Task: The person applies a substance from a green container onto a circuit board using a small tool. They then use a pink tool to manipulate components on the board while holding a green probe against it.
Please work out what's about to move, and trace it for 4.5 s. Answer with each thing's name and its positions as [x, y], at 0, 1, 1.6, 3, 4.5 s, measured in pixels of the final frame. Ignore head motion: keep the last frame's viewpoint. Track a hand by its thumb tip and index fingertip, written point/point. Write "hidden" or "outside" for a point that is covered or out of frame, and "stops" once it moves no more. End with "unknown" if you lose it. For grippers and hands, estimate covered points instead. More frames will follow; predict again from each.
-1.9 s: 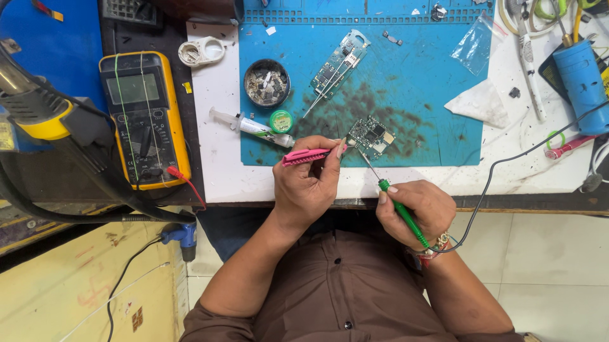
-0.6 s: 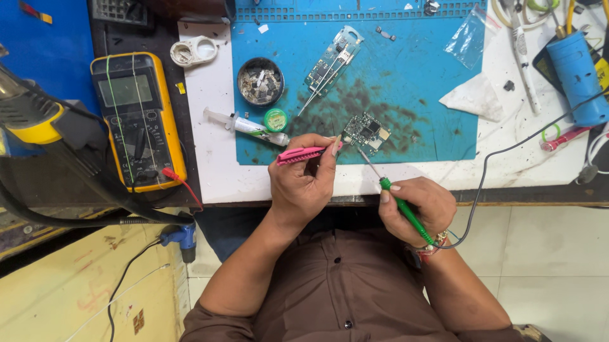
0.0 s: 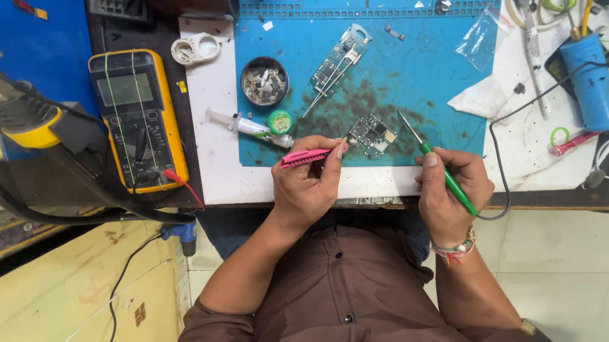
pink hand tool: [312, 156] [313, 157] [311, 157] [313, 156] [201, 89]
green-handled soldering probe: [442, 171] [481, 189] [428, 204] [406, 200] [404, 201]
left hand: [339, 151]/[334, 143] [340, 150]/[333, 144] [339, 149]/[333, 143] [340, 149]/[334, 142] [235, 72]/[227, 68]
right hand: [430, 157]/[438, 157] [474, 167]/[463, 180] [413, 190]/[423, 185] [392, 186]/[401, 183] [390, 186]/[400, 182]

